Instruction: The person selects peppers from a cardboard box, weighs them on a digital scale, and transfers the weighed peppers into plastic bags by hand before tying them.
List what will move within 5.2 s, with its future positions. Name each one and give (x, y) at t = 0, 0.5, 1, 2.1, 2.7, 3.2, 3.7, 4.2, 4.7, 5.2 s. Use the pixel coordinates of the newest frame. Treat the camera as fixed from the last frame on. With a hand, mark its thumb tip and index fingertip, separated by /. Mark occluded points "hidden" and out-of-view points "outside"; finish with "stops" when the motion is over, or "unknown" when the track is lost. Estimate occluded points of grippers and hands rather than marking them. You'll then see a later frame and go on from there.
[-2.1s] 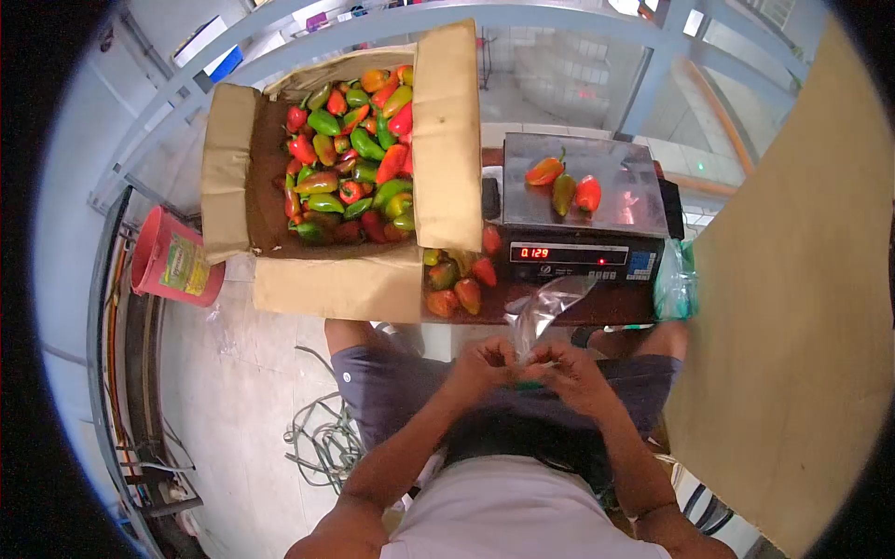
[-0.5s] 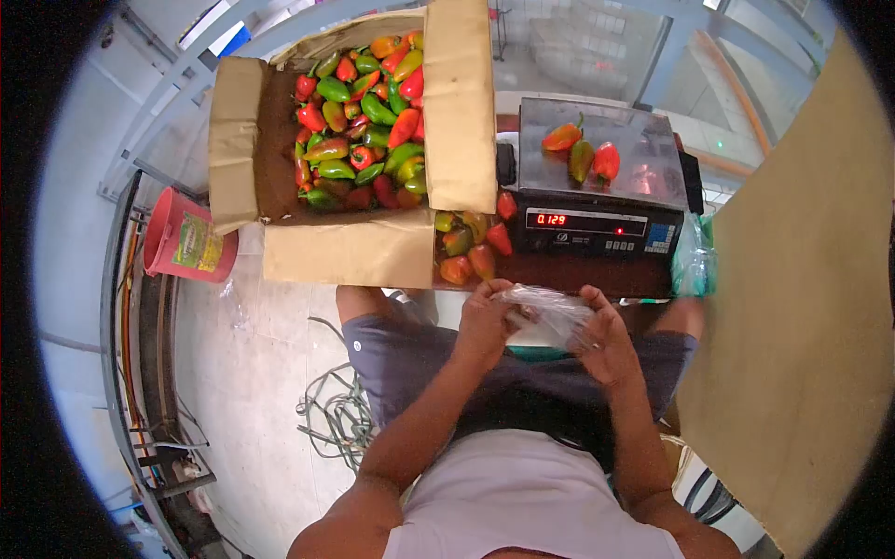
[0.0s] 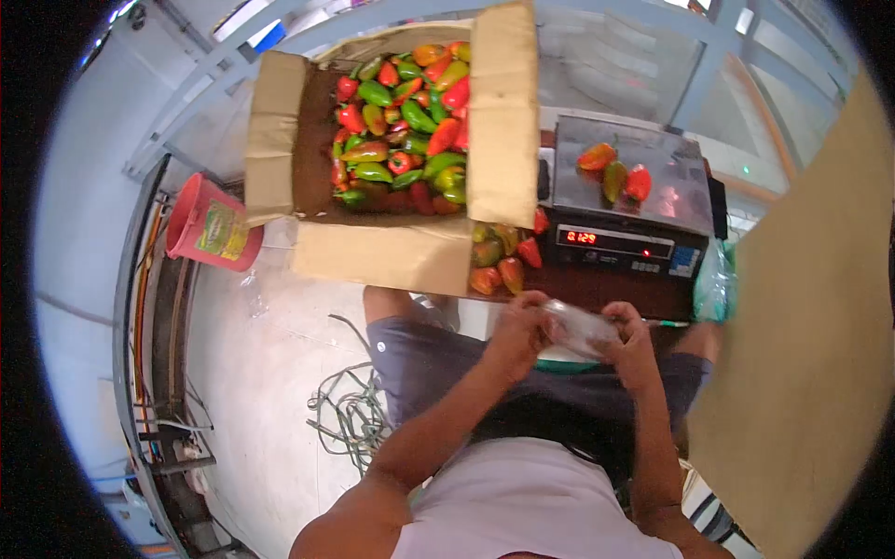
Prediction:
clear plastic bag: (576, 328) (622, 307) (642, 309) (627, 293) (623, 288) (623, 290) (621, 299) (619, 300) (622, 293) (625, 288)
dark green pepper: (355, 200) (355, 200) (326, 185) hidden (667, 206) (587, 174) (415, 130) hidden hidden hidden
small green pepper: hidden hidden hidden hidden hidden hidden hidden hidden (683, 167) (672, 190)
left hand: (548, 308)/(546, 299) (505, 340)/(540, 319) (317, 197)/(317, 180) (675, 203)/(662, 182) (694, 191)/(677, 163) (670, 201)/(667, 196) (428, 136)/(423, 105) (386, 142)/(376, 120) (680, 180)/(684, 152) (684, 205)/(677, 174)
right hand: (594, 342)/(602, 311) (645, 321)/(640, 304) (661, 321)/(663, 303) (646, 301)/(645, 283) (640, 297)/(641, 281) (640, 301)/(639, 284) (639, 310)/(637, 295) (636, 312)/(637, 292) (634, 304)/(640, 282) (639, 299)/(644, 278)

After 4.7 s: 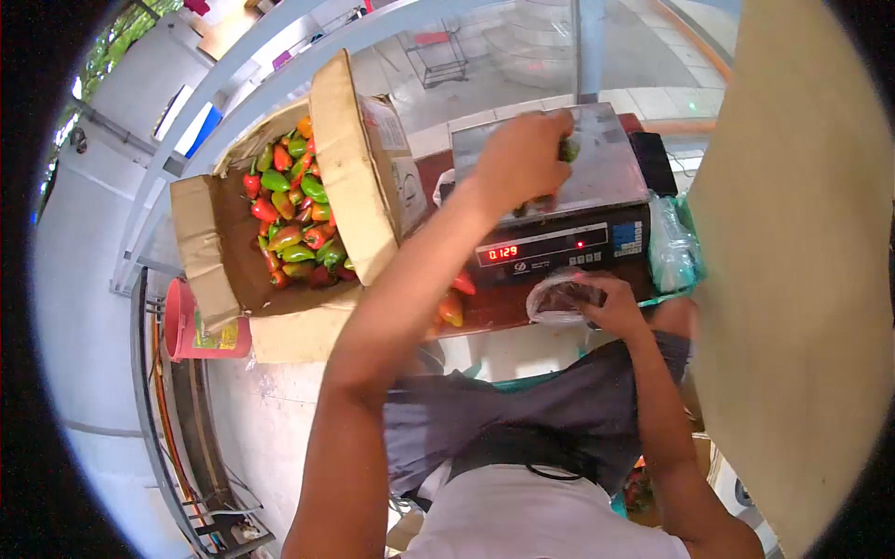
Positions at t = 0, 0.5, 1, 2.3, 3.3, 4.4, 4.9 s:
clear plastic bag: (559, 298) (559, 293) (560, 295) (562, 301) (572, 283) (593, 288) (584, 283)
small green pepper: (566, 148) (568, 176) (569, 200) hidden hidden hidden hidden
bright green pepper: hidden hidden hidden hidden (529, 164) (610, 248) (575, 253)
left hand: (566, 165)/(562, 131) (595, 184)/(576, 153) (595, 175)/(581, 146) (286, 207)/(279, 175) (527, 150)/(510, 140) (596, 268)/(601, 236) (570, 304)/(573, 295)
right hand: (575, 306)/(578, 279) (577, 300)/(578, 275) (578, 304)/(576, 274) (582, 307)/(577, 282) (585, 297)/(593, 258) (585, 298)/(591, 264) (579, 308)/(588, 270)

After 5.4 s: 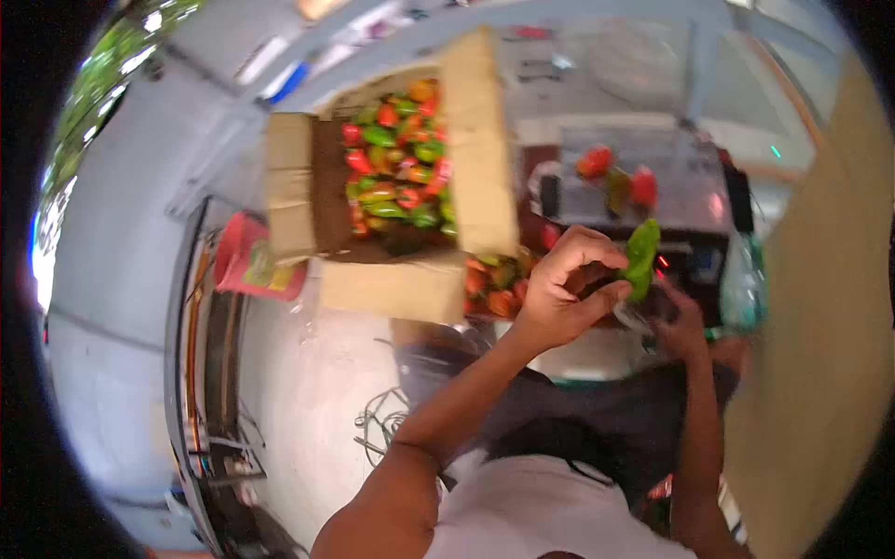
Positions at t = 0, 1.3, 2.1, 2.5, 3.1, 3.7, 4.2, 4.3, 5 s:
clear plastic bag: (640, 310) (663, 306) (667, 302) (683, 298) (656, 296) (667, 299) (669, 326) (682, 363) (547, 347)
orange-red pepper: (593, 162) (593, 162) (593, 162) (593, 162) (588, 157) (609, 232) (628, 363) (619, 383) (669, 387)
olive green pepper: (617, 190) (658, 313) (664, 307) (658, 306) (644, 303) hidden hidden hidden hidden
red pepper: (642, 187) (648, 301) (655, 298) (677, 297) (665, 301) (671, 310) (670, 367) (670, 391) (582, 493)
bright green pepper: (640, 259) hidden hidden hidden hidden hidden (648, 371) (649, 396) (637, 389)
left hand: (625, 290)/(621, 263) (655, 299)/(662, 296) (649, 304)/(655, 274) (668, 314)/(680, 292) (607, 167)/(601, 141) (644, 316)/(637, 308) (677, 338)/(677, 302) (718, 376)/(717, 334) (600, 453)/(613, 433)
right hand: (645, 317)/(655, 284) (658, 323)/(666, 288) (659, 325)/(680, 280) (670, 321)/(690, 261) (657, 324)/(677, 253) (668, 321)/(683, 260) (679, 338)/(703, 271) (670, 384)/(682, 299) (556, 447)/(551, 438)

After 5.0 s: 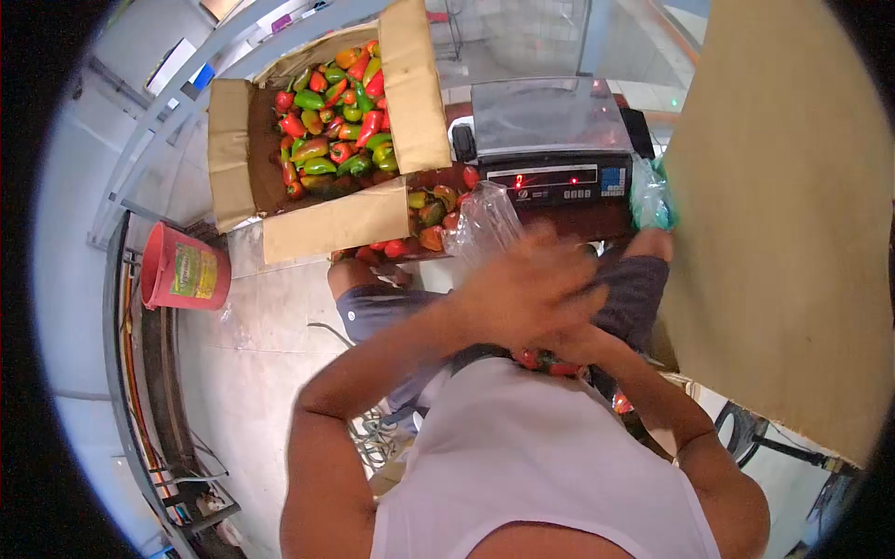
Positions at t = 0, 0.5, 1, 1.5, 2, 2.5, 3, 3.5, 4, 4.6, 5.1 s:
clear plastic bag: (492, 231) (615, 171) (526, 172) (528, 263) (563, 322) (532, 270) (541, 248) (530, 261) (496, 276) (490, 276) (641, 337)
orange-red pepper: (605, 191) (639, 169) (595, 247) (554, 308) (569, 329) hidden hidden hidden (509, 271) (505, 274) hidden
red pepper: (562, 368) (604, 165) (547, 161) (568, 272) (581, 309) (526, 289) (513, 297) (500, 305) (488, 313) (480, 309) (654, 333)
bright green pepper: (581, 201) (570, 181) (508, 176) (501, 248) (581, 360) hidden hidden hidden hidden hidden (628, 348)
left hand: (568, 293)/(573, 270) (605, 315)/(607, 306) (553, 303)/(551, 292) (528, 287)/(533, 275) (515, 255)/(520, 250) (543, 243)/(533, 224) (545, 246)/(541, 219) (526, 268)/(518, 234) (505, 293)/(497, 240) (494, 291)/(489, 240) (544, 331)/(555, 281)
right hand: (520, 342)/(512, 339) (609, 216)/(622, 223) (558, 200)/(562, 208) (576, 237)/(571, 235) (548, 274)/(513, 220) (548, 230)/(546, 223) (548, 245)/(546, 239) (543, 269)/(549, 259) (565, 262)/(556, 227) (614, 240)/(571, 245) (667, 322)/(637, 305)

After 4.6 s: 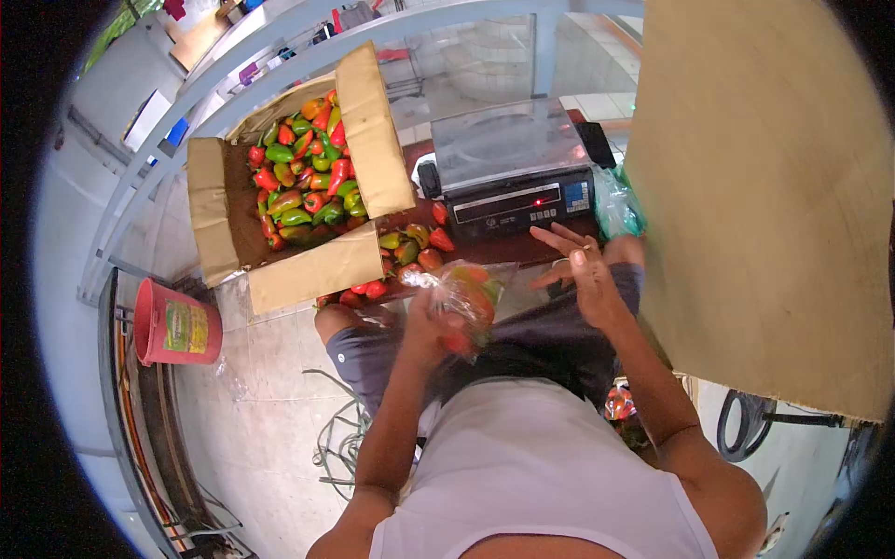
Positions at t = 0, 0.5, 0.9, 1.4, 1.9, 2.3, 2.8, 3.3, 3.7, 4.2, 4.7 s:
clear plastic bag: (461, 305) (621, 341) (645, 436) hidden hidden hidden hidden hidden hidden hidden hidden
red pepper: (456, 337) (633, 335) (646, 443) hidden hidden hidden hidden hidden hidden hidden hidden
clear plastic bag: hidden hidden hidden hidden (613, 206) (616, 173) (530, 172) (544, 219) (546, 233) (524, 239) (456, 271)
left hand: (466, 318)/(457, 271) (517, 349)/(521, 301) (446, 308)/(441, 288) (619, 235)/(623, 230) (608, 219)/(606, 219) (603, 158)/(605, 161) (474, 194)/(478, 192) (610, 215)/(605, 215) (605, 213)/(602, 207) (506, 235)/(512, 204) (414, 310)/(411, 299)
right hand: (572, 254)/(534, 265) (644, 322)/(613, 312) (636, 422)/(636, 422) (645, 219)/(642, 211) (624, 228)/(633, 214) (606, 234)/(616, 220) (616, 225)/(635, 203) (620, 236)/(621, 236) (621, 196)/(618, 191) (565, 252)/(547, 194) (481, 243)/(476, 245)

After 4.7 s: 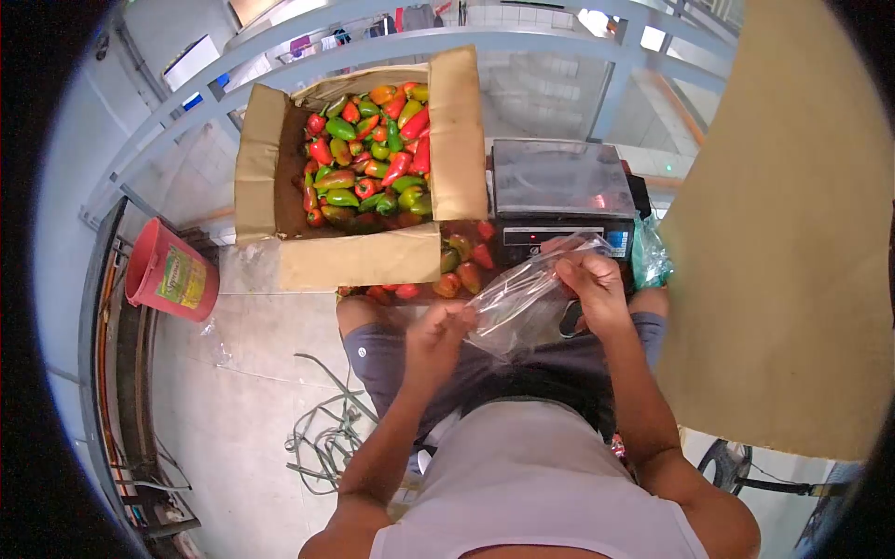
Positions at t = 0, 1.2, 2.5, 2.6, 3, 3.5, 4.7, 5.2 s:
clear plastic bag: (524, 291) (544, 322) (567, 316) (553, 303) (540, 312) (544, 297) (523, 307) (524, 325)
left hand: (472, 320)/(469, 308) (518, 351)/(530, 336) (537, 349)/(534, 348) (535, 344)/(527, 343) (515, 337)/(499, 344) (521, 326)/(513, 321) (498, 310)/(496, 294) (497, 312)/(493, 304)
right hand: (556, 269)/(550, 270) (566, 271)/(570, 267) (586, 261)/(596, 250) (611, 263)/(621, 253) (563, 324)/(560, 325) (555, 303)/(564, 297) (545, 305)/(545, 283) (545, 325)/(545, 302)

